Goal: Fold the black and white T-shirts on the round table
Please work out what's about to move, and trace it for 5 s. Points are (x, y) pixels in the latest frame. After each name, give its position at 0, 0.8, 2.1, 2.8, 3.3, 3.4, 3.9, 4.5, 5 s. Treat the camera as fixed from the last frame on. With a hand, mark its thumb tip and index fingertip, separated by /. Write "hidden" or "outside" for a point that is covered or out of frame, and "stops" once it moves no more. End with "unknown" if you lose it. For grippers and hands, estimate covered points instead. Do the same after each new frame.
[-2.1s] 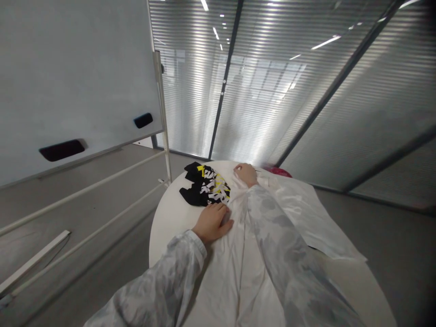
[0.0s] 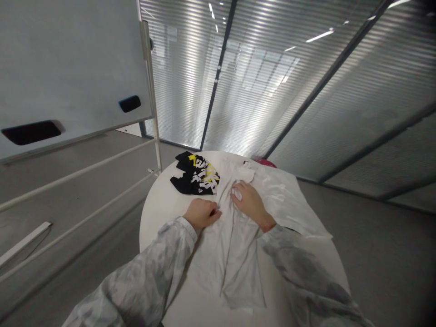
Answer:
white T-shirt: (230, 227) (231, 227) (235, 225) (237, 226) (236, 226) (236, 226) (237, 224) (239, 228) (244, 225)
left hand: (221, 213)/(212, 215) (223, 212)/(212, 215) (226, 227)/(232, 215) (226, 227)/(232, 214) (228, 225)/(231, 214) (229, 225)/(231, 215) (232, 240)/(234, 228) (202, 286)/(207, 269) (213, 268)/(215, 268)
right hand: (232, 194)/(231, 188) (231, 208)/(234, 210) (271, 183)/(279, 184) (271, 172)/(273, 167) (243, 169)/(244, 166) (245, 179)/(244, 175) (242, 247)/(239, 225) (244, 294)/(239, 279) (216, 291)/(222, 263)

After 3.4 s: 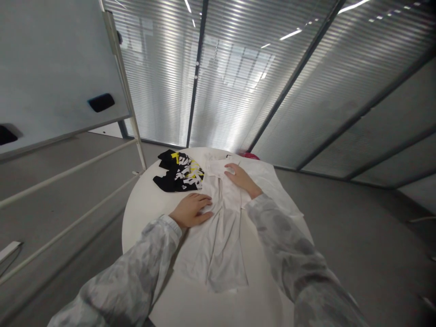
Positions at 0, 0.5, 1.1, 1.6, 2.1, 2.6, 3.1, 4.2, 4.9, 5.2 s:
white T-shirt: (219, 216) (220, 214) (221, 217) (224, 214) (223, 214) (224, 215) (222, 213) (224, 214) (220, 225) (220, 229)
left hand: (212, 216)/(214, 207) (216, 229)/(218, 218) (187, 276)/(191, 260) (195, 257)/(197, 256) (205, 289)/(208, 268) (194, 272)/(191, 276) (192, 252)/(187, 248) (195, 286)/(205, 277) (195, 298)/(196, 292) (195, 320)/(204, 294)
right hand: (226, 172)/(225, 167) (225, 234)/(221, 215) (226, 275)/(221, 264) (199, 278)/(204, 251) (225, 265)/(221, 265) (228, 253)/(225, 251) (214, 258)/(211, 256) (223, 261)/(220, 266) (234, 326)/(225, 285) (237, 311)/(228, 300)

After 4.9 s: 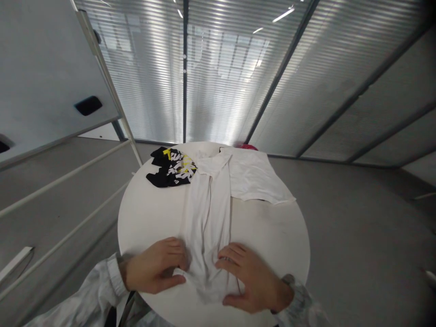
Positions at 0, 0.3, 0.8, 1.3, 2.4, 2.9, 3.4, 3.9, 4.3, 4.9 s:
white T-shirt: (209, 213) (210, 217) (207, 217) (206, 210) (211, 189) (209, 185) (209, 184) (210, 187) (213, 188) (210, 208)
left hand: (185, 280)/(186, 276) (184, 299)/(193, 276) (187, 243)/(183, 251) (190, 219)/(183, 218) (207, 164)/(204, 162) (202, 168)/(194, 170) (200, 181)/(193, 186) (189, 186)/(182, 196) (195, 202)/(189, 202) (193, 201)/(189, 201)
right hand: (223, 303)/(215, 268) (226, 290)/(218, 281) (224, 265)/(219, 255) (226, 222)/(224, 227) (225, 175)/(226, 168) (223, 179)/(226, 177) (226, 197)/(228, 201) (237, 200)/(241, 206) (236, 207)/(240, 209) (232, 211)/(231, 215)

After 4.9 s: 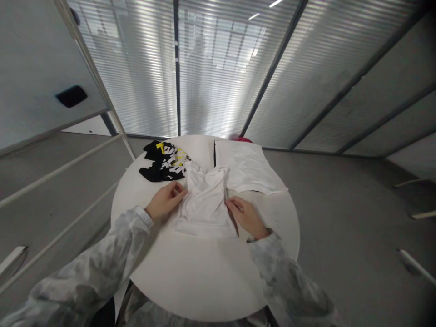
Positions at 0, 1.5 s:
left hand: (188, 195)/(184, 195) (192, 172)/(188, 166)
right hand: (227, 204)/(226, 208) (220, 193)/(222, 193)

